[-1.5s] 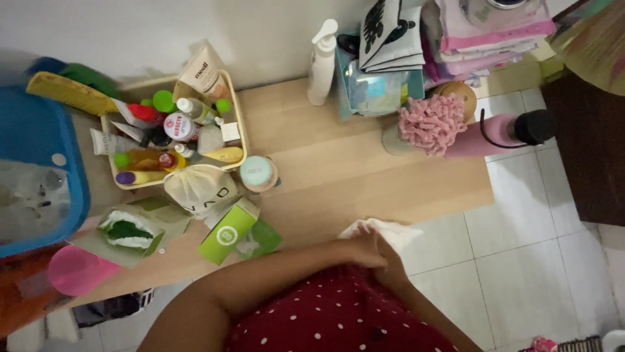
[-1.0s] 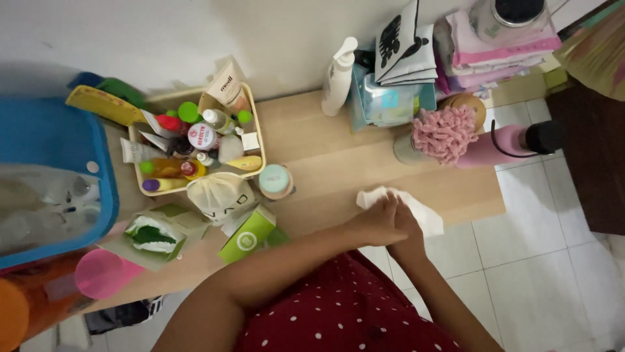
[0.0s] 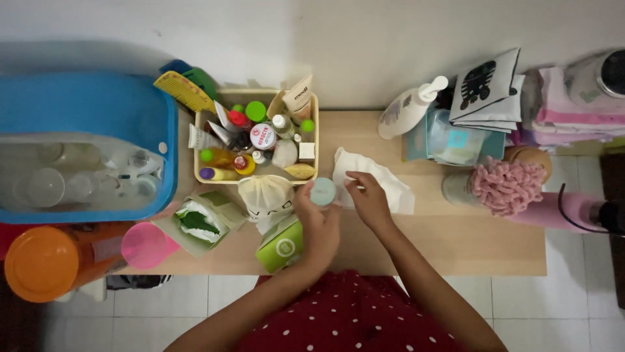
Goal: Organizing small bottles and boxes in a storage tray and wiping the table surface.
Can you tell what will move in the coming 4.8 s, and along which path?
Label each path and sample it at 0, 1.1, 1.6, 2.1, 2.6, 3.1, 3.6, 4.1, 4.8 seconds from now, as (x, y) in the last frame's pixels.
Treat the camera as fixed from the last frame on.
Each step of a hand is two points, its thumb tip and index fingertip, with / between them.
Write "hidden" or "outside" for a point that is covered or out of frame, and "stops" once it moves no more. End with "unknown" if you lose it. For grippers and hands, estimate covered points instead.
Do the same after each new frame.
white wipe: (375, 182) (403, 168) stops
small jar with pale blue lid: (322, 192) (328, 189) (361, 181) (345, 179) (348, 138) (368, 121) (377, 115) stops
left hand: (335, 206)/(310, 185) (324, 186)/(310, 190) (361, 176)/(345, 177) (344, 176)/(329, 179) (350, 130)/(334, 132) (370, 116)/(352, 117) (375, 107)/(363, 105) (374, 101)/(369, 109) (376, 98)/(368, 107)
right hand: (344, 180)/(346, 173) (316, 180)/(326, 173) (358, 170)/(362, 166) (342, 171)/(355, 164) (352, 128)/(364, 131) (376, 104)/(384, 114) (379, 99)/(387, 114) (372, 106)/(388, 117) (367, 133)/(392, 113)

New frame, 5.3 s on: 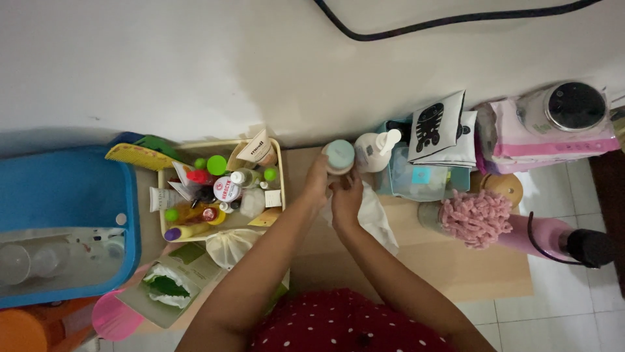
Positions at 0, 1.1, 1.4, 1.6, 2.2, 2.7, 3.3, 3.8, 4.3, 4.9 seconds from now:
white wipe: (368, 213) (371, 216) (355, 207) (353, 217) (323, 233) (320, 257) (333, 259) stops
lime green box: (258, 288) (258, 288) (258, 288) (258, 288) (258, 288) (258, 288) (262, 303) (265, 299) (282, 297) (313, 285)
left hand: (333, 142)/(332, 146) (353, 186)/(344, 182) (359, 219)/(353, 207) (358, 236)/(351, 229) (341, 257)/(333, 237) (286, 290)/(294, 259) outside/(242, 293) (247, 335)/(245, 293) (268, 329)/(264, 290) (311, 325)/(293, 275)
right hand: (329, 182)/(352, 162) (352, 195)/(354, 181) (362, 213)/(358, 198) (355, 225)/(353, 211) (327, 234)/(336, 229) (315, 260)/(310, 248) (286, 297)/(266, 267) (271, 304)/(259, 270) (289, 306)/(281, 271) (329, 290)/(326, 248)

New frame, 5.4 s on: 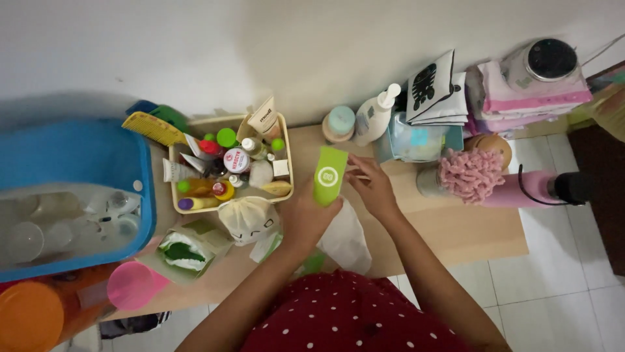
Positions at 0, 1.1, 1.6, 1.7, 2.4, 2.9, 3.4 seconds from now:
white wipe: (345, 238) (345, 238) (345, 238) (345, 238) (345, 238) (345, 238) (338, 226)
lime green box: (329, 176) (315, 154) (313, 144) (313, 141) (309, 127) stops
left hand: (341, 200)/(320, 178) (323, 185)/(299, 162) (319, 188)/(303, 159) (318, 185)/(302, 156) (319, 173)/(297, 139) (327, 192)/(305, 165) (320, 225)/(316, 198)
right hand: (347, 175)/(350, 155) (335, 177)/(334, 154) (330, 168)/(331, 151) (330, 165)/(331, 149) (323, 153)/(326, 137) (330, 163)/(332, 147) (330, 192)/(331, 176)

